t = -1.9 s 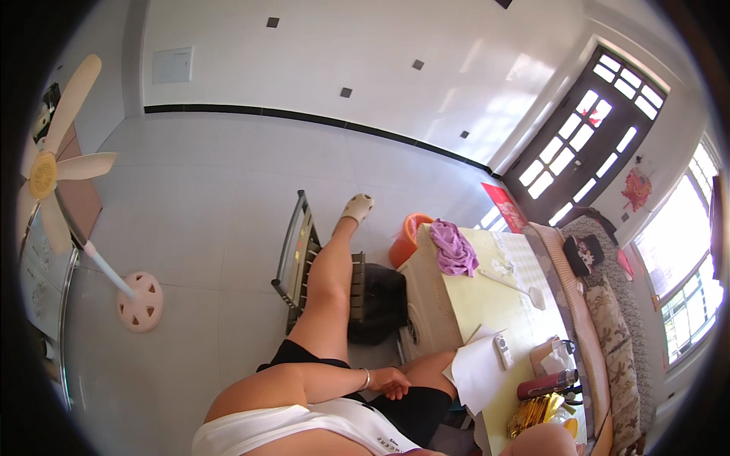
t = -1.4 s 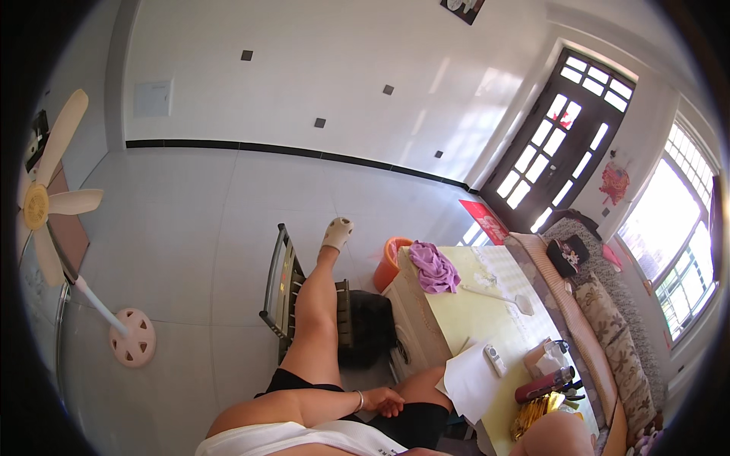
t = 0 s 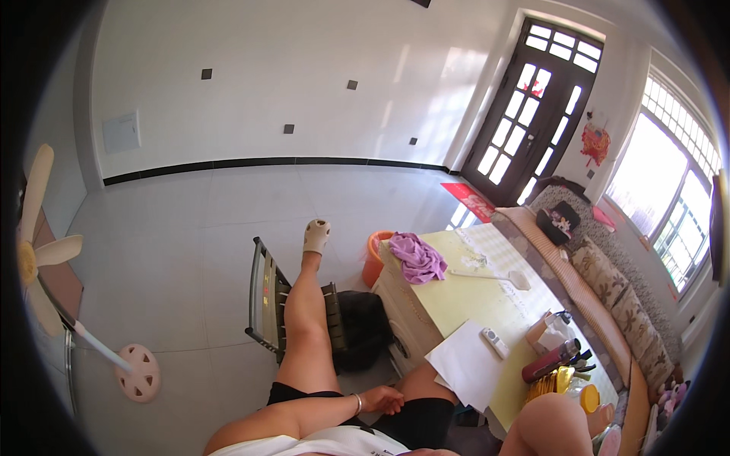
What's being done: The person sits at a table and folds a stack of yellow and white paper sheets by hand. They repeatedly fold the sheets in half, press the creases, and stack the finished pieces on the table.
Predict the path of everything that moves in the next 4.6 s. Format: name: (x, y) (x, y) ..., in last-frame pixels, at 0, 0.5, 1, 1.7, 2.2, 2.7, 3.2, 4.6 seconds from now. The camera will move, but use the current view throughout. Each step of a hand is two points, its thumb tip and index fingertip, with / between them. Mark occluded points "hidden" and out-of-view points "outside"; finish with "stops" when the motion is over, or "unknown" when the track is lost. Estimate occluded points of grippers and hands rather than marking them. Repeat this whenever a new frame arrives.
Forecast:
left hand: (401, 394)/(401, 403) (393, 396)/(394, 405) (388, 390)/(389, 395) (437, 359)/(446, 360) (444, 353)/(437, 351) (438, 356)/(431, 354) (447, 367)/(459, 365) (445, 349)/(447, 338)
right hand: (484, 435)/(478, 443) outside (543, 432)/(543, 429) (465, 402)/(475, 382) (482, 382)/(485, 388) (483, 385)/(485, 392) (478, 381)/(492, 367) (488, 372)/(493, 367)

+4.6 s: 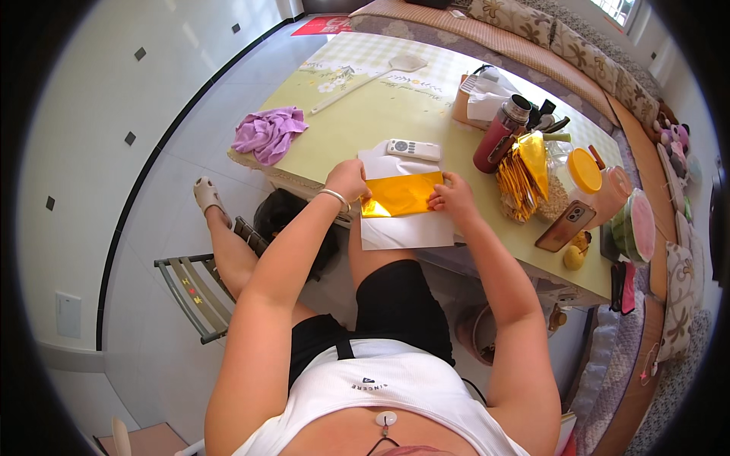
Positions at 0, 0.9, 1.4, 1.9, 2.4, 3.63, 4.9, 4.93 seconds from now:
gold foil paper sheet with white back: (401, 194) (401, 203) (403, 208) (404, 207) (398, 209) (396, 218) (413, 195) (413, 195)
left hand: (366, 194)/(360, 181) (367, 197)/(364, 203) (370, 214)/(358, 217) (383, 215)/(397, 207) (346, 224)/(369, 210) (380, 191)/(392, 195) (394, 197)/(390, 176) (400, 200)/(398, 174)
right hand: (435, 185)/(440, 174) (437, 193)/(437, 200) (436, 201)/(441, 208) (423, 209)/(420, 191) (435, 222)/(430, 202) (437, 219)/(424, 202) (438, 196)/(446, 199) (438, 196)/(446, 199)

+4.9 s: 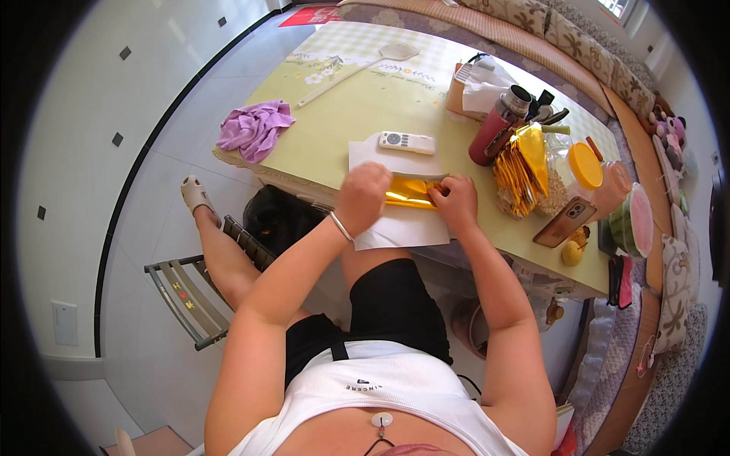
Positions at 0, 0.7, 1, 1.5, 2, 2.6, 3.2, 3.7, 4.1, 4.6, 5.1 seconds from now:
gold foil paper sheet with white back: (407, 192) (406, 192) (404, 191) (401, 184) (397, 175) (393, 173) (399, 173) (400, 173) (400, 174) (398, 183) (400, 183)
left hand: (393, 196)/(390, 169) (413, 236)/(407, 190) (413, 237)/(407, 190) (378, 205)/(374, 169) (412, 195)/(403, 196) (410, 197)/(403, 198) (410, 194)/(403, 196) (410, 194)/(401, 197) (408, 196)/(401, 200) (368, 195)/(377, 191) (382, 185)/(381, 168)
right hand: (432, 190)/(441, 193) (435, 186)/(444, 182) (404, 220)/(409, 187) (432, 211)/(428, 193) (431, 188)/(436, 188) (421, 187)/(424, 169) (415, 212)/(416, 185) (408, 216)/(418, 185) (406, 220)/(410, 188) (418, 221)/(412, 197) (405, 196)/(414, 195)

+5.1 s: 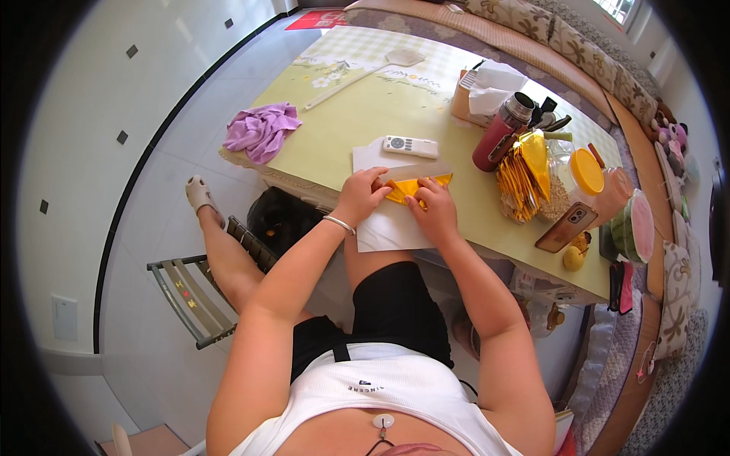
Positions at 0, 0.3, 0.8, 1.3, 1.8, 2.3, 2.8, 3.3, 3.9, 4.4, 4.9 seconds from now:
gold foil paper sheet with white back: (405, 187) (404, 187) (406, 187) (401, 188) (416, 191) (415, 197) (407, 180) (401, 179) (401, 199) (434, 203) (446, 196)
left hand: (387, 189)/(386, 171) (393, 188)/(388, 169) (395, 188)/(390, 167) (384, 194)/(382, 190) (394, 189)/(394, 176) (380, 206)/(391, 191) (373, 184)/(370, 181) (364, 185)/(360, 183) (362, 201)/(359, 186) (391, 209)/(390, 202) (418, 229)/(411, 225)
right hand: (409, 199)/(418, 199) (415, 200)/(423, 205) (413, 201)/(411, 187) (411, 202)/(404, 184) (446, 175)/(436, 146) (442, 203)/(441, 179) (444, 191)/(442, 183) (444, 190)/(442, 187) (444, 211)/(441, 211) (478, 215)/(475, 215) (443, 217)/(439, 211)

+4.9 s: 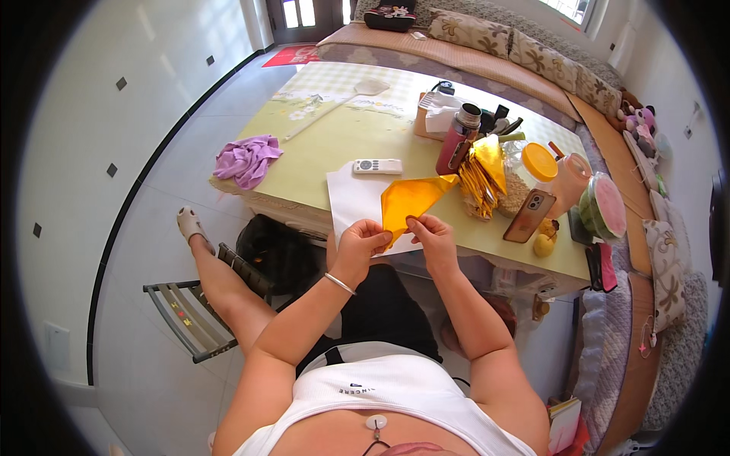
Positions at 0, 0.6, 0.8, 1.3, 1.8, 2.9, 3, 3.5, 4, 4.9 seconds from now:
gold foil paper sheet with white back: (411, 201) (496, 152) (497, 144) (488, 152) stops
gold foil paper sheet with white back: (359, 203) (359, 203) (359, 203) (359, 203) (352, 201) (348, 212) (348, 211) (350, 208) (346, 212) (345, 212)
left hand: (390, 232)/(383, 230) (386, 247)/(387, 245) (383, 248)/(384, 248) (368, 255)/(369, 245) stops
right hand: (411, 220)/(407, 216) (507, 169)/(515, 155) (506, 152)/(512, 144) (417, 203)/(415, 188) (390, 218)/(391, 198) (397, 210)/(396, 199) stops

